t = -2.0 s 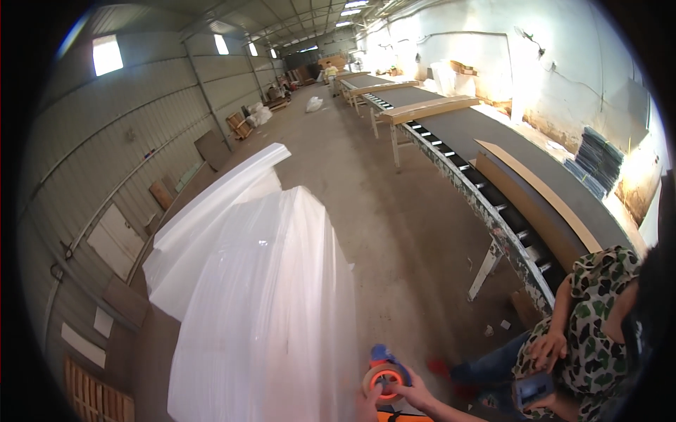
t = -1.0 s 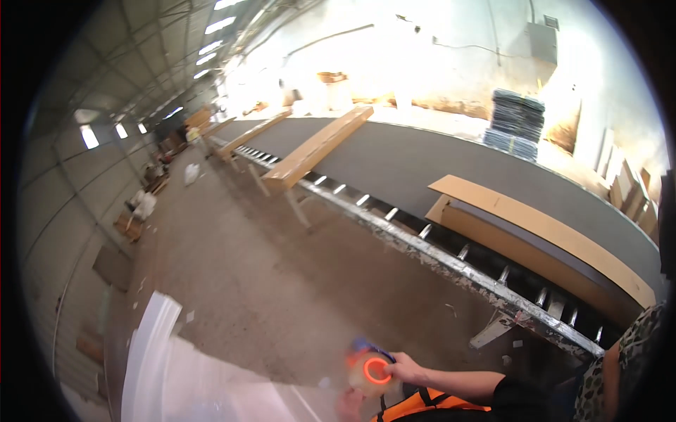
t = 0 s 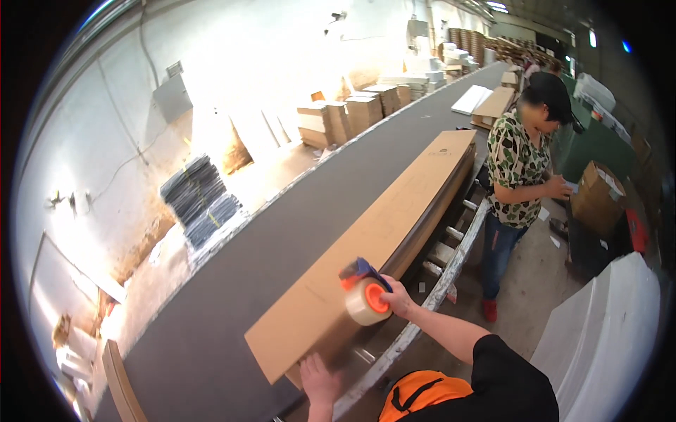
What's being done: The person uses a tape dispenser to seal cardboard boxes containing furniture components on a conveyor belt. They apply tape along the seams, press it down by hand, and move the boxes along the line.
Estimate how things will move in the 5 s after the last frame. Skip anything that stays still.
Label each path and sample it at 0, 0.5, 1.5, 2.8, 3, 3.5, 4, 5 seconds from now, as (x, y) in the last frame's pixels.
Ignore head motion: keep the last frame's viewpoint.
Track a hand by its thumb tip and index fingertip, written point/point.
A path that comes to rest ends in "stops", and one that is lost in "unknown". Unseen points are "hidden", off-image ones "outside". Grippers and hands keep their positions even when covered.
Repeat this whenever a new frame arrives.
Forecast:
blue and orange tape dispenser: (367, 294) (362, 286) outside (437, 311) (437, 306) (460, 268) (458, 278) (467, 235)
long DOZILY cardboard box: (375, 248) (372, 246) (326, 310) (338, 298) (340, 299) (339, 297) (320, 311) (348, 290)
long white foam sheet: hidden hidden hidden (362, 286) (361, 290) (347, 265) (313, 288) (371, 298)
left hand: (342, 375)/(318, 359) (327, 366)/(322, 364) outside (334, 348)/(317, 307) (322, 351)/(312, 312) (283, 329)/(281, 299) (281, 318)/(281, 293) (331, 349)/(315, 328)
right hand: (379, 297)/(372, 286) (381, 300)/(374, 292) outside (453, 328)/(446, 318) (452, 323)/(443, 311) (467, 295)/(459, 288) (476, 294)/(468, 290) (477, 256)/(474, 251)

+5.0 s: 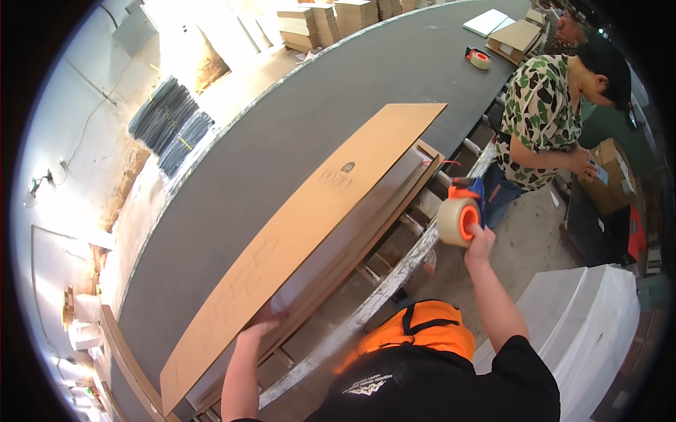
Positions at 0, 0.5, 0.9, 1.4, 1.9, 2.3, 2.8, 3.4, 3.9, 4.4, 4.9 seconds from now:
blue and orange tape dispenser: (464, 214) (456, 126) (429, 110) stops
long DOZILY cardboard box: (308, 245) (319, 236) (307, 234) (329, 238) (321, 224) (318, 230) (319, 225) (282, 269) (268, 285) (278, 275) (272, 275)
left hand: (288, 315)/(271, 289) (317, 336)/(297, 315) (302, 334)/(293, 323) (312, 325)/(293, 308) (367, 275)/(342, 235) (347, 274)/(334, 232) (357, 269)/(341, 236) (336, 298)/(330, 292) (338, 303)/(328, 296) (339, 296)/(331, 290) (347, 293)/(339, 278)
right hand: (471, 226)/(468, 217) (458, 132)/(463, 138) (420, 147)/(420, 139) (380, 222)/(374, 211) (375, 215)/(367, 202) (383, 220)/(374, 206) (380, 215)/(376, 199) (404, 221)/(400, 210) (395, 236)/(403, 224) (404, 241)/(406, 233) (381, 238)/(381, 228)

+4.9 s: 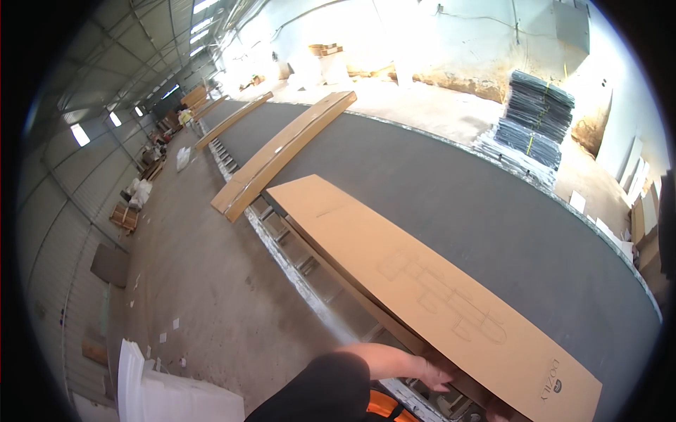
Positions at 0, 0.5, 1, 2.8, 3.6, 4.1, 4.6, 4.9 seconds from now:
long DOZILY cardboard box: (454, 301) (500, 343) (508, 354) (502, 348) (517, 357) (515, 360) (527, 374) (531, 383)
left hand: (446, 388)/(460, 377) (458, 382)/(490, 368) (453, 377)/(481, 368) (422, 358)/(442, 334) (467, 421)/(501, 408) (475, 386)/(496, 381) (484, 396)/(503, 381) (572, 359)/(570, 337)
right hand: (486, 400)/(494, 396) (500, 376)/(511, 368) (531, 421)/(551, 415) outside/(534, 418) outside outside outside outside

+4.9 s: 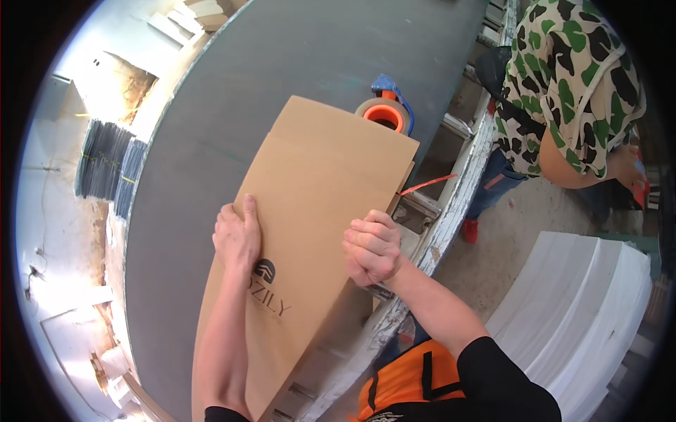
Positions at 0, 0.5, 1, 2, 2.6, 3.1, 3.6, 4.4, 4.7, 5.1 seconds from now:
blue and orange tape dispenser: (386, 109) (386, 109) (386, 109) (366, 166) (394, 204) (395, 184) (409, 199) (382, 214) (400, 218) (445, 256)
long DOZILY cardboard box: (269, 311) (267, 304) (253, 312) (263, 319) (265, 320) (250, 325) (246, 326) (257, 316) (260, 314) (258, 319)
left hand: (253, 199)/(233, 203) (278, 211)/(236, 208) (365, 278)/(357, 240) (373, 269)/(374, 237) (381, 255)/(381, 218) (380, 245)/(371, 199) (382, 228)/(337, 181) (368, 242)/(337, 199) (371, 243)/(347, 197) (376, 248)/(387, 208)
right hand: (347, 251)/(348, 244) (359, 246)/(365, 252) (372, 219)/(378, 226) (380, 193)/(346, 149) (404, 221)/(391, 196) (400, 209)/(380, 178) (408, 220)/(388, 189) (405, 243)/(383, 218) (420, 249)/(400, 222) (467, 293)/(441, 260)

